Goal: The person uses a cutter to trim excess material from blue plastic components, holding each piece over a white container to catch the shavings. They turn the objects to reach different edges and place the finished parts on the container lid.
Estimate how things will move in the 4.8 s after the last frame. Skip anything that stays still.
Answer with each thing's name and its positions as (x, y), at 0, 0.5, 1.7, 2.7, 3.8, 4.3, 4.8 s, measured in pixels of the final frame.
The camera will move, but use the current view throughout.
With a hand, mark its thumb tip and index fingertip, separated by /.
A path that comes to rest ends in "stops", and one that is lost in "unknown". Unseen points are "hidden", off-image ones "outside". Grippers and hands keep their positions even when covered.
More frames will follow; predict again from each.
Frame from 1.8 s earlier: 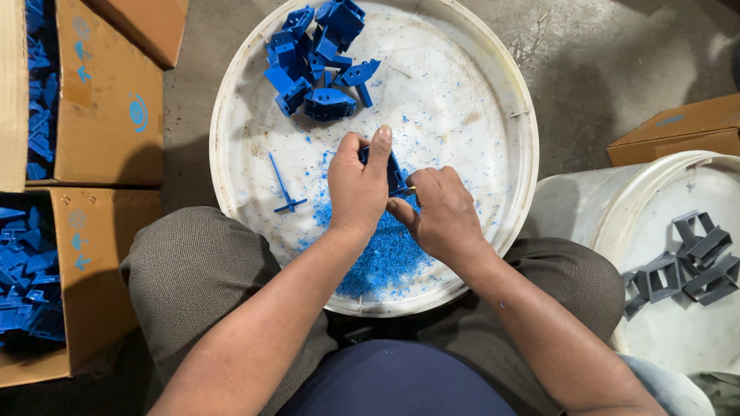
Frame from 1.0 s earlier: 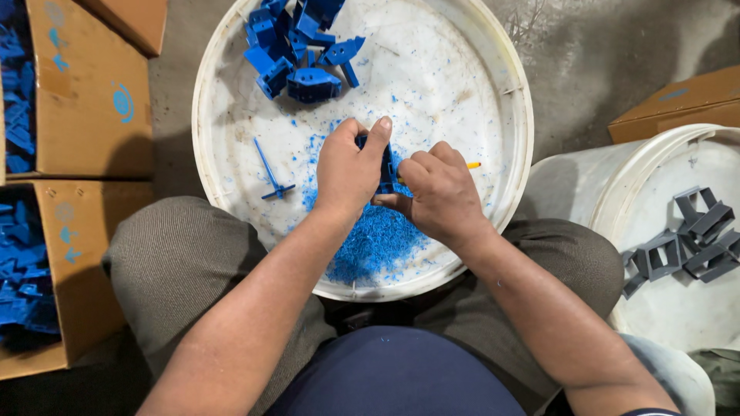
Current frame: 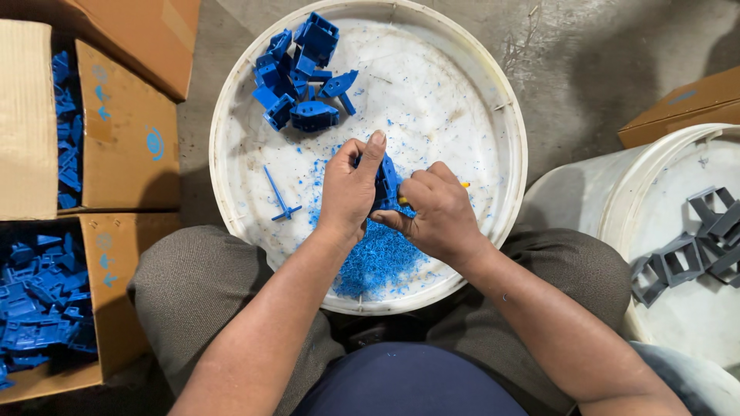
blue plastic component: (385, 185) (382, 177) (384, 200) stops
yellow utility cutter: (412, 199) (424, 189) (404, 191) (406, 194) (405, 197) (407, 200) (410, 217)
left hand: (378, 136)/(377, 165) (382, 151)/(373, 162) (392, 155)/(388, 148) (392, 157)/(385, 156) stops
right hand: (373, 223)/(412, 207) (399, 197)/(405, 174) (371, 235)/(407, 198) (371, 234)/(412, 201) (371, 232)/(408, 207) (374, 228)/(409, 209) (370, 228)/(414, 224)

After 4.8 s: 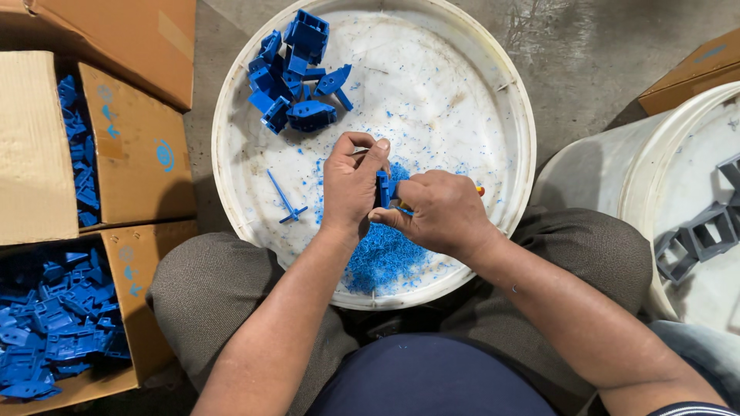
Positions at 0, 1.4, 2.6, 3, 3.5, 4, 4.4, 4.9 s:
blue plastic component: (385, 188) (387, 175) (390, 176) (392, 173) (381, 157) (389, 154) stops
yellow utility cutter: (412, 205) (411, 164) (412, 167) (411, 175) (412, 169) (417, 169) (417, 169) (424, 174)
left hand: (384, 141)/(377, 146) (379, 136)/(393, 154) (382, 135)/(391, 159) (386, 134)/(386, 167) (371, 141)/(374, 148) (386, 165)/(380, 163) stops
right hand: (371, 220)/(417, 212) (377, 215)/(411, 165) (378, 211)/(417, 172) (378, 210)/(421, 185) (383, 190)/(419, 184) (385, 186)/(424, 178) (387, 185)/(423, 177) (388, 183)/(427, 186)

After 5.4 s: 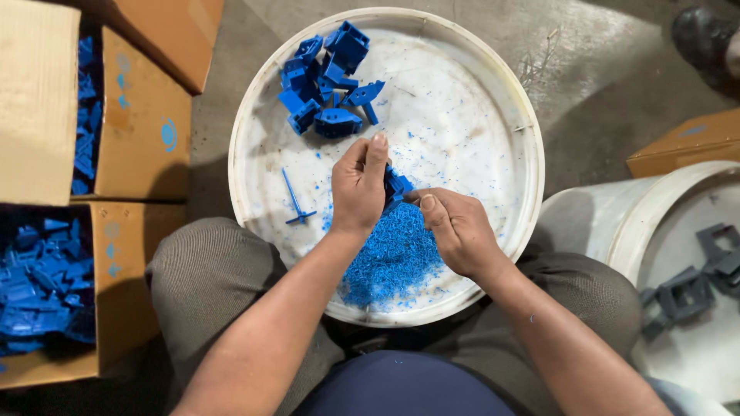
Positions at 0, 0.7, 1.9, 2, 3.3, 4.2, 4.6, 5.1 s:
blue plastic component: (393, 187) (396, 186) (384, 163) (391, 164) (403, 189) (400, 186) stops
yellow utility cutter: (416, 199) (415, 196) (439, 177) (446, 174) (426, 199) stops
left hand: (380, 138)/(381, 169) (393, 142)/(379, 175) (404, 149)/(394, 161) (421, 165)/(405, 163) (411, 155)/(400, 175) (405, 146)/(400, 169) stops
right hand: (425, 197)/(409, 199) (405, 204)/(406, 196) (438, 184)/(431, 168) (441, 180)/(438, 165) (387, 231)/(430, 204) (387, 231)/(431, 208) (387, 226)/(432, 212) (388, 223)/(426, 205)

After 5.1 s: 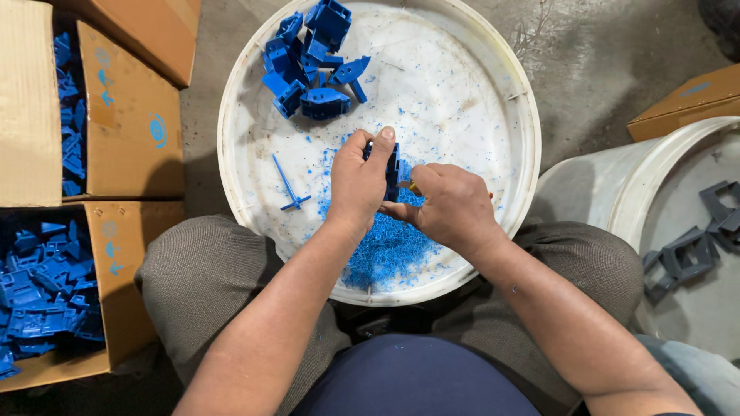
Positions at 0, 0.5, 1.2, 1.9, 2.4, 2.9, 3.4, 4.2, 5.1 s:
yellow utility cutter: (415, 188) (415, 188) (418, 179) (421, 181) (419, 194) (426, 171) (419, 179) (415, 186) (414, 187)
left hand: (389, 131)/(387, 157) (388, 130)/(389, 155) (355, 133)/(372, 147) (356, 135)/(370, 147) (353, 132)/(372, 147) (388, 142)/(389, 158) (387, 136)/(385, 158) (380, 134)/(377, 158) (379, 134)/(379, 158)
right hand: (380, 212)/(419, 191) (379, 213)/(420, 192) (385, 196)/(422, 198) (393, 189)/(423, 203) (389, 197)/(425, 207) (420, 165)/(425, 171) (410, 180)/(421, 185) (385, 209)/(411, 186) (385, 208)/(415, 188)

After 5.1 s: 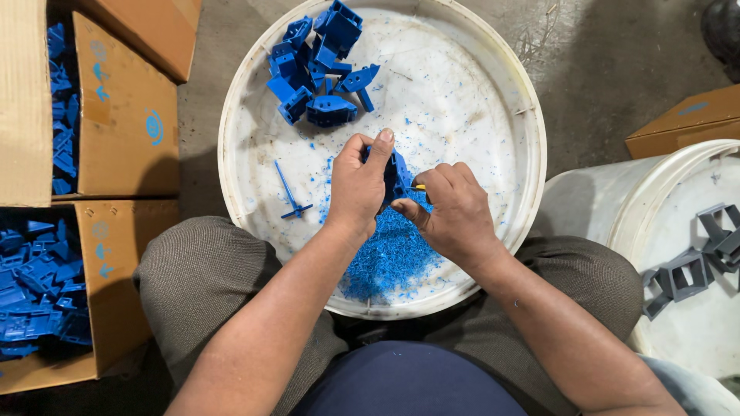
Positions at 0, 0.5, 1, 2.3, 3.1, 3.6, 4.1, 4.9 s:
blue plastic component: (394, 179) (394, 176) (393, 177) (403, 178) (397, 180) (396, 191) (395, 190) (383, 203)
yellow utility cutter: (420, 187) (420, 188) (427, 196) (425, 196) (436, 183) (426, 186) (426, 185) (397, 190)
left hand: (385, 132)/(384, 157) (387, 132)/(384, 157) (392, 128)/(389, 150) (387, 130)/(388, 163) (406, 152)/(381, 154) (385, 156)/(383, 148) (379, 155)/(375, 150) (384, 169)/(372, 151)
right hand: (389, 208)/(420, 189) (388, 209)/(418, 188) (391, 216)/(419, 203) (394, 212)/(427, 199) (413, 191)/(419, 196) (391, 241)/(424, 200) (387, 234)/(425, 199) (388, 207)/(400, 194)

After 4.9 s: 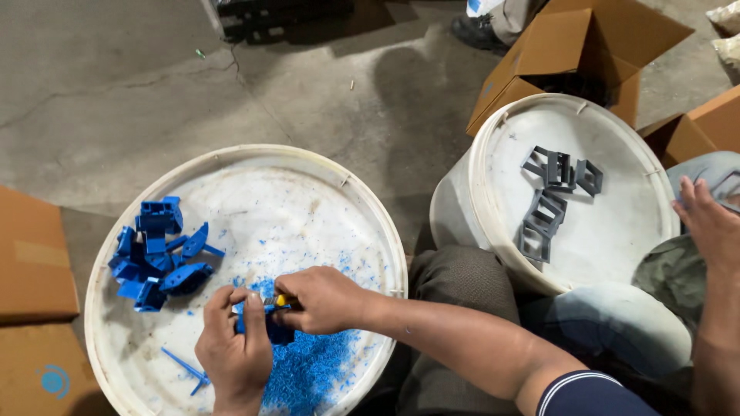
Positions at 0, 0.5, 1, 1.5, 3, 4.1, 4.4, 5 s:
blue plastic component: (268, 322) (264, 297) (226, 311) (252, 306) (251, 312) (256, 306) stops
yellow utility cutter: (282, 302) (290, 276) (292, 293) (278, 314) (292, 318) (283, 307) (282, 317) (282, 304)
left hand: (252, 297)/(237, 288) (251, 298)/(251, 300) (204, 296)/(203, 304) (234, 295)/(231, 304) (237, 297)/(229, 302) (239, 293)/(235, 301) stops
right hand: (281, 320)/(287, 302) (293, 302)/(286, 280) (300, 302)/(296, 300) (289, 324)/(288, 310) (301, 332)/(297, 324) (292, 317)/(297, 316) (293, 323)/(294, 321) (295, 316)/(287, 306)

